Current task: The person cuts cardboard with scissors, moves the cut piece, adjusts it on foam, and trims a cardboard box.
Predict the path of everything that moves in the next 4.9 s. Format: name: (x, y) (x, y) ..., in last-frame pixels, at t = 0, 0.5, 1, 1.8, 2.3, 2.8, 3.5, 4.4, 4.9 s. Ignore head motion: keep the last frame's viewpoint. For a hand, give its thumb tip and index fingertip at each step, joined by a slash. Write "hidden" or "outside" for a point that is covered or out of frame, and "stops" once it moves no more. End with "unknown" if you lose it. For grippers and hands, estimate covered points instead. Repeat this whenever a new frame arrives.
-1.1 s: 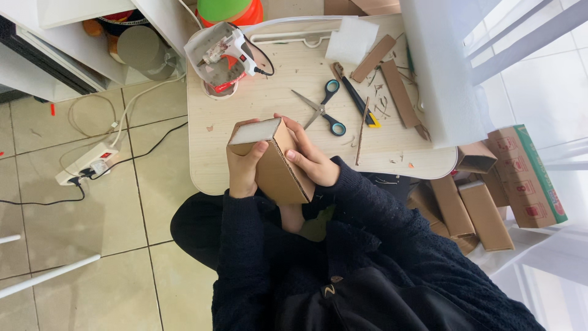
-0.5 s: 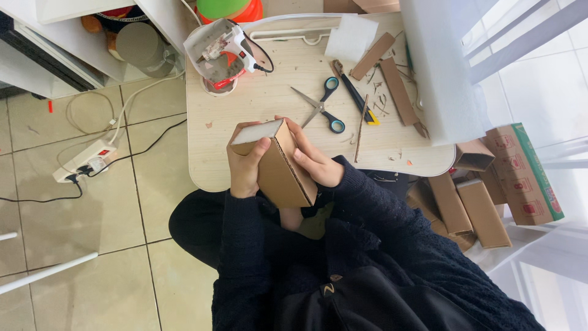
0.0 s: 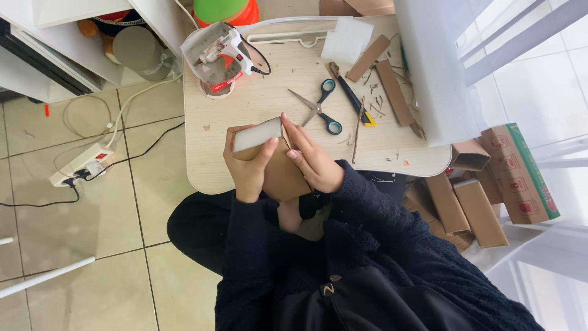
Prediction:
left hand: (278, 141)/(255, 130) (311, 174)/(274, 153) (311, 169)/(274, 157) (314, 165)/(263, 145) (295, 134)/(247, 121) (285, 107)/(258, 104) (285, 102)/(247, 92) (326, 181)/(282, 140) (286, 150)/(267, 128)
right hand: (289, 155)/(282, 121) (313, 172)/(299, 155) (317, 167)/(306, 140) (302, 163)/(305, 135) (288, 161)/(293, 126) (284, 145)/(285, 116) (284, 139)/(290, 115) (312, 176)/(334, 164) (316, 166)/(329, 119)

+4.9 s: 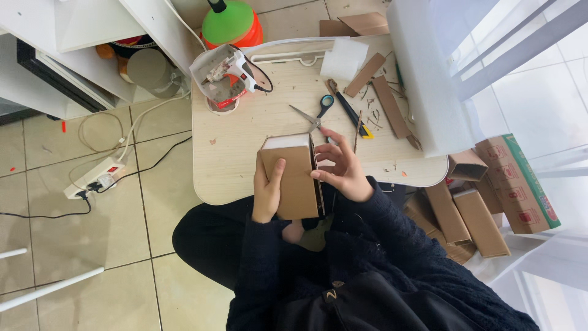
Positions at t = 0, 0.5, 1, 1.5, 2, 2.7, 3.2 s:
left hand: (284, 163)/(267, 143) (282, 155)/(262, 143) (259, 160)/(244, 146) (239, 166)/(253, 163) (231, 164)/(243, 157) (233, 182)/(228, 172) (238, 182)/(232, 173)
right hand: (313, 178)/(325, 134) (301, 163)/(291, 142) (297, 149)/(296, 131) (346, 103)/(364, 90) (320, 77)/(327, 61) (239, 78)/(241, 74) (238, 78)/(243, 73)

